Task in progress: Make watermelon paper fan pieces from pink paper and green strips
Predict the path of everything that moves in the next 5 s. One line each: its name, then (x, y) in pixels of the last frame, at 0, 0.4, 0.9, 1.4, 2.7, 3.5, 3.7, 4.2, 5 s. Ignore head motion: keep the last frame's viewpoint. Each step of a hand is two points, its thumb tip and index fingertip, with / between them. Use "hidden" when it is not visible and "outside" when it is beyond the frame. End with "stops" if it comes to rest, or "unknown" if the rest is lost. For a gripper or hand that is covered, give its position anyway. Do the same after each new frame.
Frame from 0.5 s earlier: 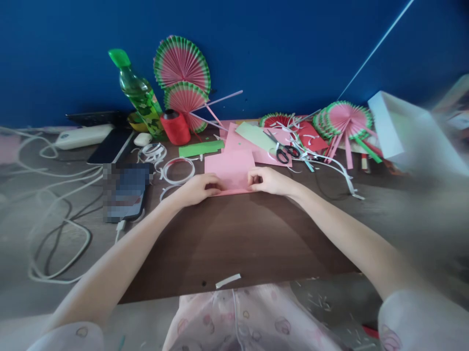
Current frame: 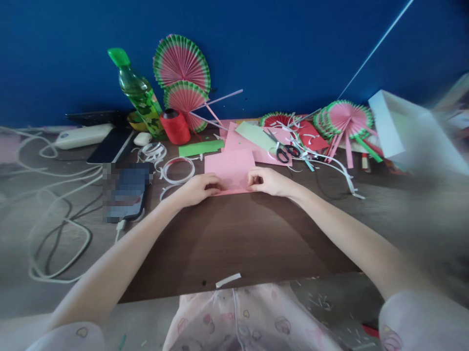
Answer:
pink paper sheet with green edge strips: (229, 172) (229, 171) (229, 171) (230, 171) (232, 174) (235, 172) (236, 181) (238, 202) (235, 202)
left hand: (220, 192)/(225, 191) (219, 191)/(225, 191) (213, 192)/(230, 194) (210, 192)/(232, 196) (213, 196)/(214, 197) (206, 171)/(210, 171) (199, 149)/(206, 148) (211, 179)/(216, 176) (211, 179)/(214, 181)
right hand: (249, 190)/(253, 188) (249, 190)/(252, 188) (248, 189)/(237, 188) (253, 188)/(237, 196) (255, 189)/(256, 192) (262, 165)/(262, 165) (266, 145)/(265, 146) (255, 175)/(253, 177) (254, 176)/(253, 180)

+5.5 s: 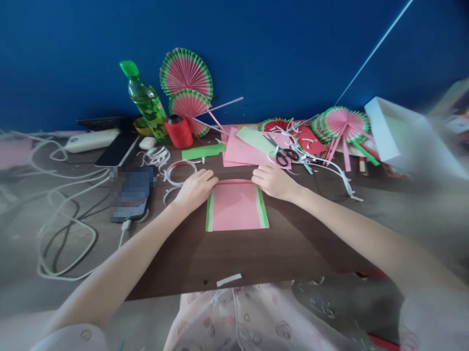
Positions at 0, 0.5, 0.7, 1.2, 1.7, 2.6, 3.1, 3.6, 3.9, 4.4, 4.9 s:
pink paper sheet with green edge strips: (236, 204) (236, 204) (236, 204) (236, 205) (237, 205) (236, 206) (237, 209) (237, 206) (237, 160) (231, 176) (231, 176)
left hand: (212, 183)/(214, 186) (216, 186)/(214, 190) (217, 186)/(213, 190) (215, 190)/(226, 183) (220, 192)/(226, 183) (219, 193)/(229, 184) (222, 184)/(228, 185) (223, 180)/(227, 183) (219, 159)/(222, 157) (222, 191)/(225, 193) (221, 189)/(222, 190)
right hand: (256, 181)/(255, 185) (257, 182)/(257, 189) (256, 183)/(257, 190) (259, 189)/(252, 185) (252, 189)/(251, 192) (252, 195)/(248, 195) (246, 184)/(244, 183) (246, 178)/(240, 180) (254, 156)/(243, 155) (247, 190)/(244, 191) (249, 187)/(243, 187)

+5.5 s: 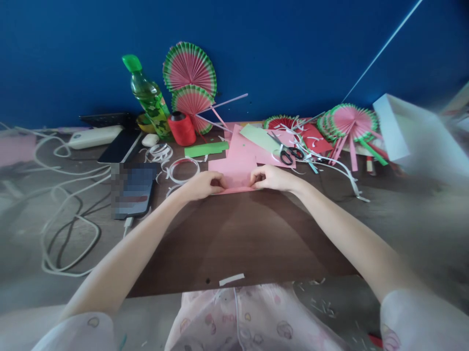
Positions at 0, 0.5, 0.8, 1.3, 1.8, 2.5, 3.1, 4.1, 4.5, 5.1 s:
pink paper sheet with green edge strips: (234, 175) (234, 175) (234, 175) (233, 173) (233, 175) (233, 175) (233, 176) (239, 171) (239, 192) (240, 199)
left hand: (222, 190)/(224, 191) (222, 191)/(224, 189) (221, 191)/(229, 187) (218, 190)/(234, 190) (216, 191)/(236, 192) (214, 192)/(236, 191) (210, 191)/(230, 193) (215, 169)/(223, 171) (217, 167)/(223, 168) (213, 181)/(221, 179)
right hand: (254, 188)/(250, 188) (253, 188)/(251, 189) (252, 189)/(248, 188) (253, 187)/(242, 189) (253, 188)/(240, 188) (254, 188)/(241, 193) (258, 188)/(243, 192) (264, 169)/(254, 171) (261, 168)/(253, 169) (258, 177)/(249, 180)

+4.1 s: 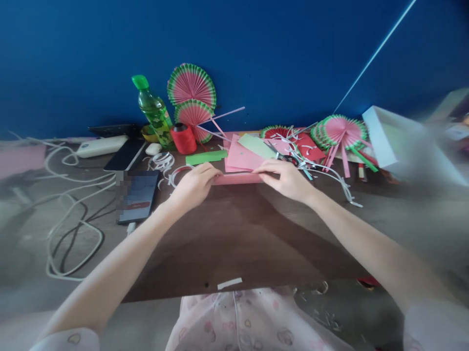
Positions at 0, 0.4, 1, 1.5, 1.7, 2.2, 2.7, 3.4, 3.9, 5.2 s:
pink paper sheet with green edge strips: (237, 178) (238, 198) (239, 204) (238, 206) (238, 206) (238, 206) (239, 206) (239, 207) (239, 207) (238, 182)
left hand: (215, 176)/(222, 178) (217, 175)/(223, 176) (213, 188)/(220, 186) (214, 188)/(218, 189) (214, 188)/(217, 191) (214, 191)/(218, 193) (220, 194)/(218, 197) (218, 198)/(226, 191) (227, 193)/(226, 193) (230, 196)/(229, 196)
right hand: (260, 176)/(251, 178) (257, 175)/(250, 176) (256, 184)/(247, 186) (257, 185)/(249, 188) (257, 184)/(249, 188) (256, 188)/(253, 191) (256, 189)/(254, 193) (256, 194)/(239, 186) (250, 190)/(241, 188) (251, 195)/(249, 197)

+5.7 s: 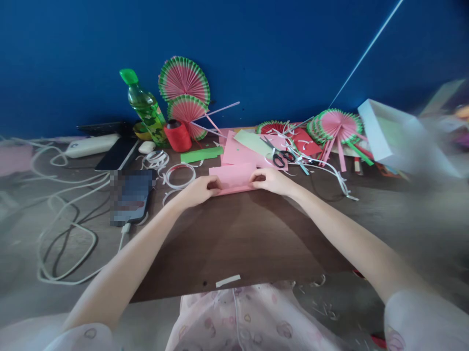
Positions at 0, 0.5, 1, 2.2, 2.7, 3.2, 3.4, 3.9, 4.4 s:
left hand: (221, 192)/(220, 192) (220, 194)/(219, 195) (219, 194)/(219, 194) (213, 193)/(234, 192) (214, 193)/(234, 194) (210, 194)/(231, 190) (221, 198)/(229, 192) (223, 191)/(223, 182) (214, 174)/(219, 175)
right hand: (250, 186)/(250, 186) (251, 188)/(252, 188) (250, 189)/(250, 187) (251, 187)/(241, 186) (256, 188)/(240, 192) (254, 186)/(244, 188) (253, 184)/(251, 187) (254, 179)/(252, 183) (255, 176)/(253, 178)

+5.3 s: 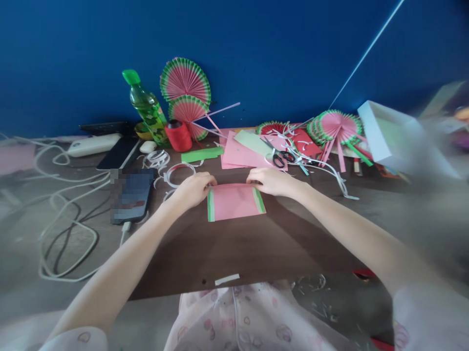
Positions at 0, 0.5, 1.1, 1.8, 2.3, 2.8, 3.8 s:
pink paper sheet with green edge strips: (234, 201) (235, 202) (235, 201) (236, 203) (236, 203) (236, 203) (235, 167)
left hand: (208, 187)/(215, 187) (207, 189)/(214, 191) (210, 190)/(213, 194) (213, 194)/(213, 197) (213, 200)/(222, 193) (220, 202)/(227, 193) (220, 173)/(225, 167)
right hand: (254, 184)/(248, 188) (254, 184)/(249, 188) (254, 186)/(251, 190) (253, 189)/(251, 190) (260, 193)/(245, 187) (251, 193)/(241, 191) (247, 169)/(239, 168)

